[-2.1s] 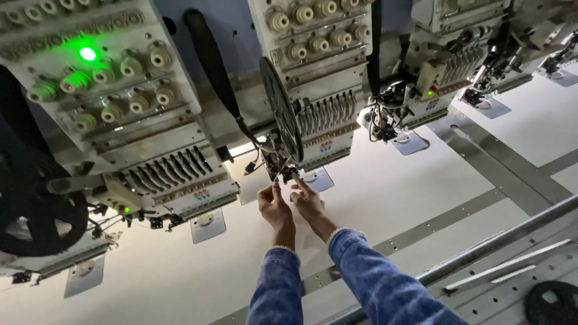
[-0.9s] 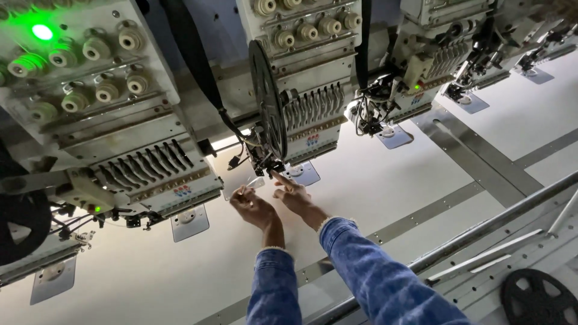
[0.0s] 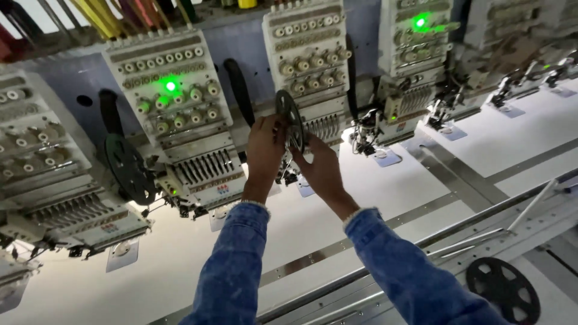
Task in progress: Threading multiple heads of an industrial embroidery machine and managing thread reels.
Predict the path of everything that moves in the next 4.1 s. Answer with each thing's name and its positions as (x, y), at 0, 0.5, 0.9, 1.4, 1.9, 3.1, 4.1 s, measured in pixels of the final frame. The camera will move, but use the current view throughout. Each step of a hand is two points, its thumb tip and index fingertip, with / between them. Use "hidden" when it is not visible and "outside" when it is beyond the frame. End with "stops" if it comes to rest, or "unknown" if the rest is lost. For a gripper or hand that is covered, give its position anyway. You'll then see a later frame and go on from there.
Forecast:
black spoked reel: (290, 122) (285, 120) (266, 129) (336, 269) (365, 317) (382, 319) (382, 319)
left hand: (281, 126)/(280, 118) (279, 128)/(279, 124) (255, 159)/(240, 153) (303, 269)/(299, 264) (217, 308)/(217, 303) (176, 222)/(176, 220) (178, 244)/(173, 241)
right hand: (288, 147)/(298, 135) (291, 139)/(296, 148) (286, 143)/(287, 141) (359, 264)/(356, 258) (375, 299)/(376, 292) (187, 239)/(193, 212) (180, 265)/(182, 252)

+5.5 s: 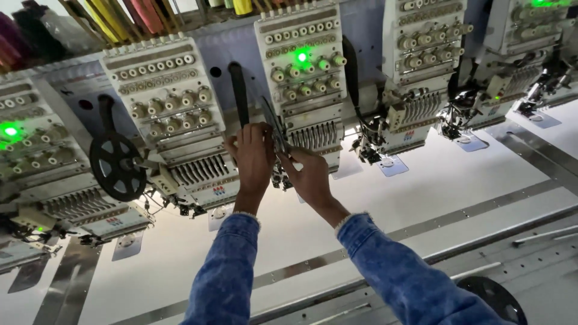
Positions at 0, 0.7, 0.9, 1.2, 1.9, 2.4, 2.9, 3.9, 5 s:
black spoked reel: (275, 128) (278, 123) (278, 125) (275, 125) (350, 289) outside stops
black spoked reel: (117, 166) (117, 166) (117, 166) (117, 166) (117, 166) (117, 166) (117, 166) (117, 166) (102, 176)
left hand: (266, 133)/(268, 130) (269, 134)/(270, 130) (272, 135)/(270, 128) (266, 133)/(267, 130) (245, 251)/(242, 247) (198, 268)/(199, 267) (181, 216)/(173, 213) (166, 221)/(169, 224) (90, 181)/(90, 167)
right hand: (279, 154)/(280, 155) (279, 153)/(282, 153) (277, 154)/(281, 152) (283, 150)/(282, 154) (369, 259)/(362, 264) (299, 267)/(307, 267) (187, 236)/(196, 211) (182, 238)/(189, 213) (95, 219)/(112, 188)

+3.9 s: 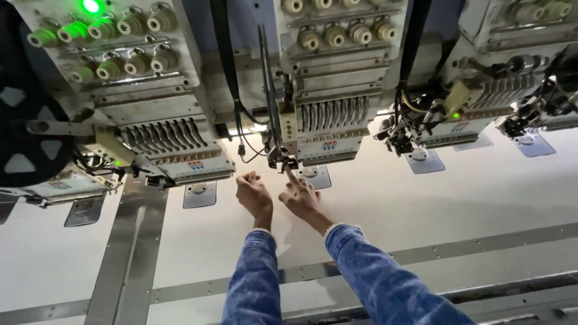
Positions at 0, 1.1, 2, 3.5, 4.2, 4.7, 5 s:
black spoked reel: (269, 90) (268, 98) (260, 90) outside outside hidden hidden
left hand: (250, 172)/(252, 175) (252, 103)/(253, 79) (240, 118)/(251, 105) outside outside (522, 183)/(506, 188) (440, 166)/(424, 161)
right hand: (280, 196)/(285, 166) (259, 168)/(285, 121) (282, 139)/(279, 127) outside outside (551, 210)/(531, 202) (475, 187)/(465, 157)

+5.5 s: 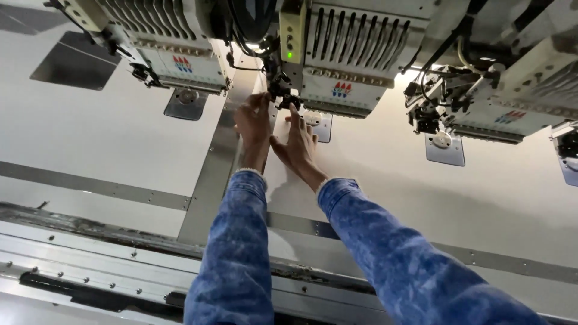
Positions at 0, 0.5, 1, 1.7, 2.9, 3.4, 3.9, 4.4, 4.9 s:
black spoked reel: (251, 16) (251, 16) (251, 16) outside (293, 203) (331, 233) hidden hidden hidden
left hand: (268, 93)/(268, 94) (251, 102)/(253, 102) (215, 100)/(209, 82) outside (201, 179)/(202, 179) (168, 180)/(166, 175) (124, 100)/(125, 96) (153, 87)/(137, 69) (151, 73)/(148, 73)
right hand: (273, 139)/(291, 103) (274, 139)/(287, 103) (285, 143)/(290, 122) (241, 39)/(257, 7) (325, 190)/(323, 173) (327, 187)/(329, 178) (171, 128)/(166, 104) (155, 121)/(153, 82) (154, 118)/(151, 78)

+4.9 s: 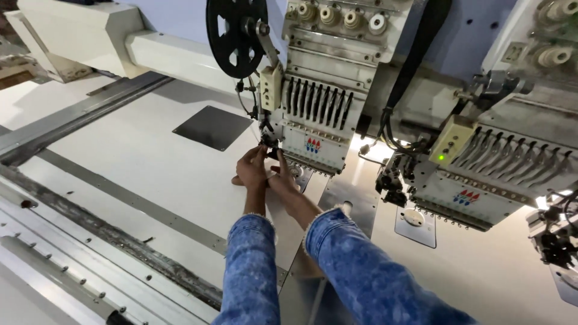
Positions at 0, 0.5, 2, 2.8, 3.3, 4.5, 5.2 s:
black spoked reel: (238, 29) (238, 29) (238, 29) (238, 29) (238, 29) (238, 29) (243, 5)
left hand: (265, 146)/(261, 146) (255, 152)/(255, 154) (252, 151)/(253, 151) (259, 150)/(254, 144) (247, 152)/(246, 150) (207, 71)/(209, 61) (227, 5)/(235, 4)
right hand: (269, 181)/(275, 150) (272, 183)/(281, 153) (267, 183)/(280, 153) (268, 182)/(278, 150) (266, 176)/(270, 150) (265, 153)/(267, 161) (231, 54)/(239, 2)

